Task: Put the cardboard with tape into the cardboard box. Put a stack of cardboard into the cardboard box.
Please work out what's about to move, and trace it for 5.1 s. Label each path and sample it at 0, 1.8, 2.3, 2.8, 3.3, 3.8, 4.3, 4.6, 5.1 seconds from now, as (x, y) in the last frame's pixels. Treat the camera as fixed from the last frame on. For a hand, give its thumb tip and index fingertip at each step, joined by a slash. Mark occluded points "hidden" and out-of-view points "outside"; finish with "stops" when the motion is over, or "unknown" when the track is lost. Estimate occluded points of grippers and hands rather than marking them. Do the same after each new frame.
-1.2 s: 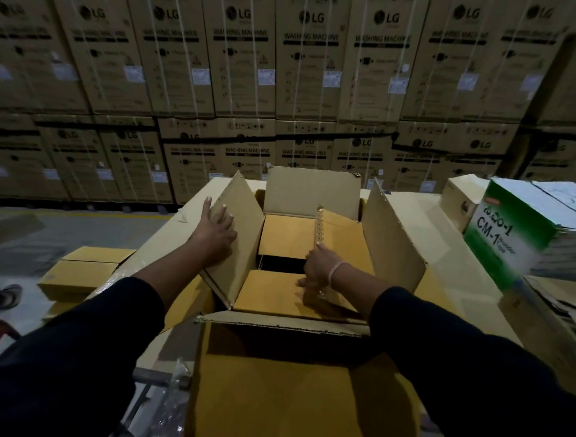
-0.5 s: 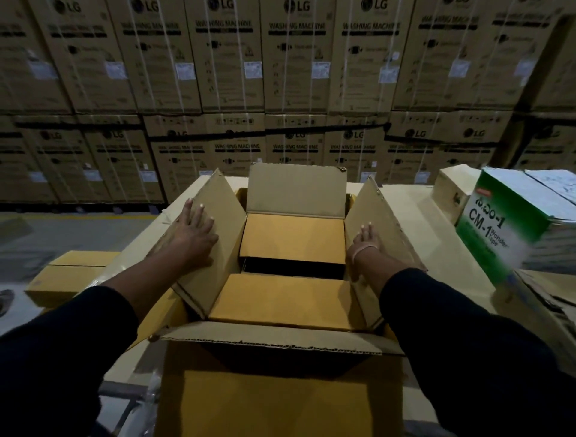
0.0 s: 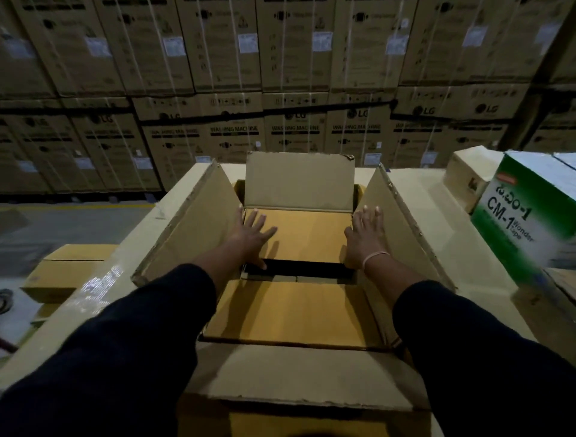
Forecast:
yellow-brown cardboard box: (297, 272) (281, 264) (269, 268) (266, 280) (274, 283) (289, 275) stops
left hand: (266, 265)/(274, 222) (252, 211)/(264, 192) (238, 222)/(251, 202) (223, 243)/(238, 216) (240, 254)/(251, 219) (310, 225)/(296, 181) (481, 226)/(450, 181) outside outside
right hand: (351, 251)/(355, 228) (312, 266)/(326, 280) (332, 298)/(343, 287) (312, 334)/(336, 289) (341, 276)/(351, 237) (344, 219)/(376, 178) (553, 215)/outside outside outside

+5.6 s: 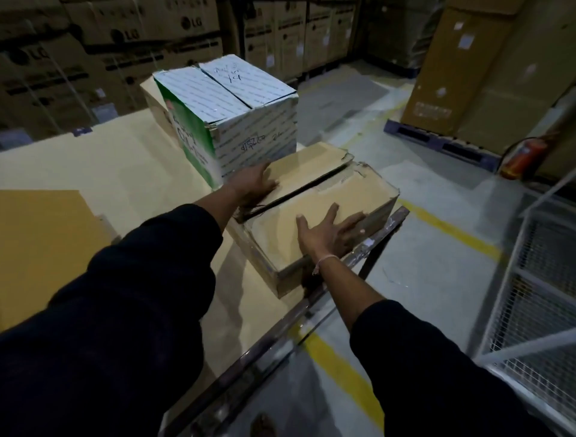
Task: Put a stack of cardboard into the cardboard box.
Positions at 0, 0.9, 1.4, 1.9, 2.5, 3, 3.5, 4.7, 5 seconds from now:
worn cardboard box with tape: (311, 212) (328, 242) (320, 258) (272, 224) (41, 44) hidden outside outside outside
left hand: (278, 181)/(268, 160) (327, 227)/(283, 204) (332, 252)/(275, 241) (286, 225)/(190, 209) unknown
right hand: (301, 215)/(337, 204) (358, 230)/(386, 206) (354, 239)/(369, 208) (323, 198)/(336, 149) unknown

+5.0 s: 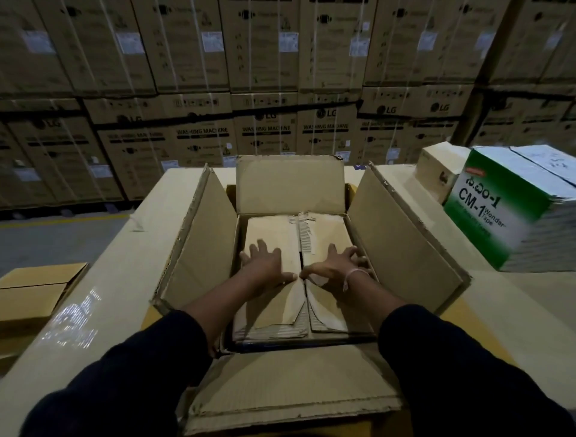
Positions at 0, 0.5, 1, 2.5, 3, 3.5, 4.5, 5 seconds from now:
left hand: (296, 277)/(276, 255) (327, 286)/(319, 269) (280, 245)/(272, 227) (255, 207)/(268, 182) (262, 232)/(248, 235) (244, 274)/(251, 238) (268, 277)/(257, 242) (273, 281)/(269, 240)
right hand: (302, 275)/(333, 246) (361, 224)/(360, 209) (358, 256)/(355, 250) (328, 269)/(334, 273) (340, 270)/(342, 273) (354, 349)/(343, 296) (346, 276)/(349, 235) (351, 281)/(354, 245)

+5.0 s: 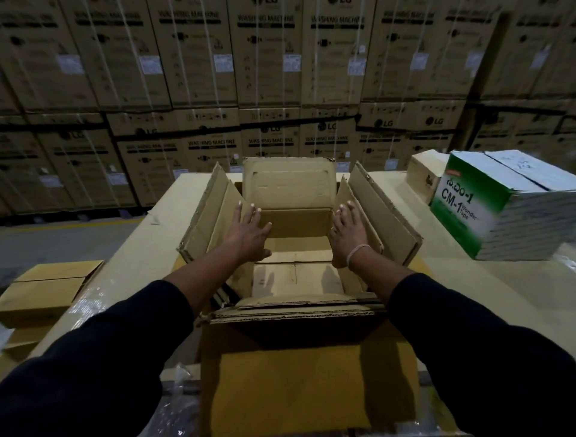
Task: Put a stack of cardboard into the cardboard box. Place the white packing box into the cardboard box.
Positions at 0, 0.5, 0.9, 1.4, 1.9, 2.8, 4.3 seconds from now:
worn cardboard box with tape: (295, 252) (293, 251) (292, 251) (292, 251) (286, 267) stops
white and green packing box: (500, 203) (500, 203) (500, 203) (500, 203) (500, 203) (500, 203) (488, 207)
left hand: (271, 250)/(268, 219) (240, 270)/(234, 242) (241, 268)/(240, 238) (255, 259)/(255, 225) (292, 237)/(285, 202) (491, 211)/(475, 181) (521, 177)/(493, 166)
right hand: (333, 250)/(337, 223) (363, 266)/(367, 243) (351, 275)/(358, 238) (342, 270)/(344, 231) (320, 244)/(336, 206) (539, 220)/(565, 202) (554, 177)/(554, 166)

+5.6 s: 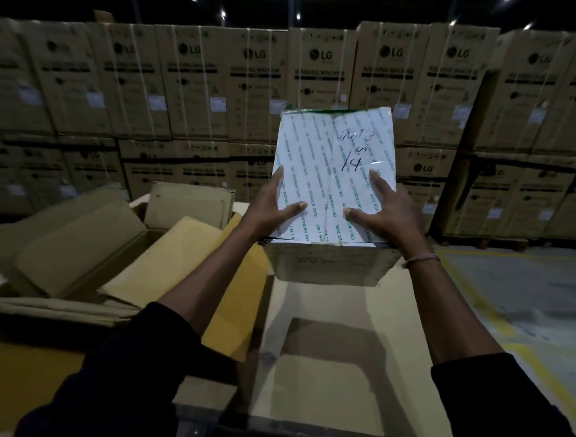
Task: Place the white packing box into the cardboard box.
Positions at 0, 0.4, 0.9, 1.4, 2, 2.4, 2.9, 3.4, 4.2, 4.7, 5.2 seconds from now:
worn cardboard box with tape: (135, 252) (135, 252) (135, 252) (135, 252) (135, 252) (135, 252) (135, 252) (74, 270) (44, 259) (23, 273) (11, 276)
white and green packing box: (333, 194) (263, 142) (156, 154) (111, 174) (77, 178) (69, 180) (56, 179) (99, 179) (77, 173) (101, 198) (112, 201)
left hand: (305, 203)/(282, 167) (230, 171)/(202, 122) (121, 170)/(102, 139) (78, 180)/(81, 170) (49, 174)/(67, 171) (38, 179)/(65, 168) (65, 185)/(66, 155) (104, 158)/(105, 135) (71, 145)/(68, 131) (95, 209)/(99, 193) (103, 220)/(104, 199)
right hand: (345, 210)/(372, 170) (272, 175)/(304, 122) (154, 166)/(166, 114) (58, 132)/(97, 107) (9, 125)/(58, 111) (39, 145)/(65, 132) (39, 151)/(54, 146) (84, 299)/(105, 298) (155, 268)/(171, 262) (168, 250)/(179, 251) (168, 240)/(178, 238)

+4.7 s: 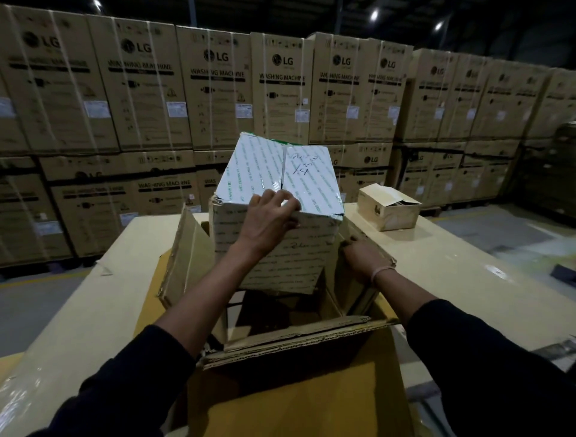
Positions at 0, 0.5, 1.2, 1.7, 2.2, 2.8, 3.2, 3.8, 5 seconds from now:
worn cardboard box with tape: (275, 306) (278, 310) (293, 321) (293, 321) (293, 321) (293, 321) (293, 321) (293, 321) hidden
white and green packing box: (277, 214) (283, 216) (280, 235) (284, 236) (284, 269) (283, 272) (287, 272) (286, 270) (280, 270)
left hand: (295, 225)/(293, 208) (302, 235)/(292, 213) (267, 234)/(239, 199) (260, 222)/(233, 193) (251, 236)/(229, 225) (260, 241)/(255, 231) (287, 244)/(285, 243) (286, 205)/(267, 225) (246, 253)/(264, 212)
right hand: (348, 253)/(346, 254) (348, 243)/(343, 241) (336, 221)/(329, 226) (327, 209)/(317, 214) (309, 232)/(319, 251) (277, 252)/(277, 220) (344, 188)/(335, 186) (322, 242)/(320, 219) (317, 245)/(320, 217)

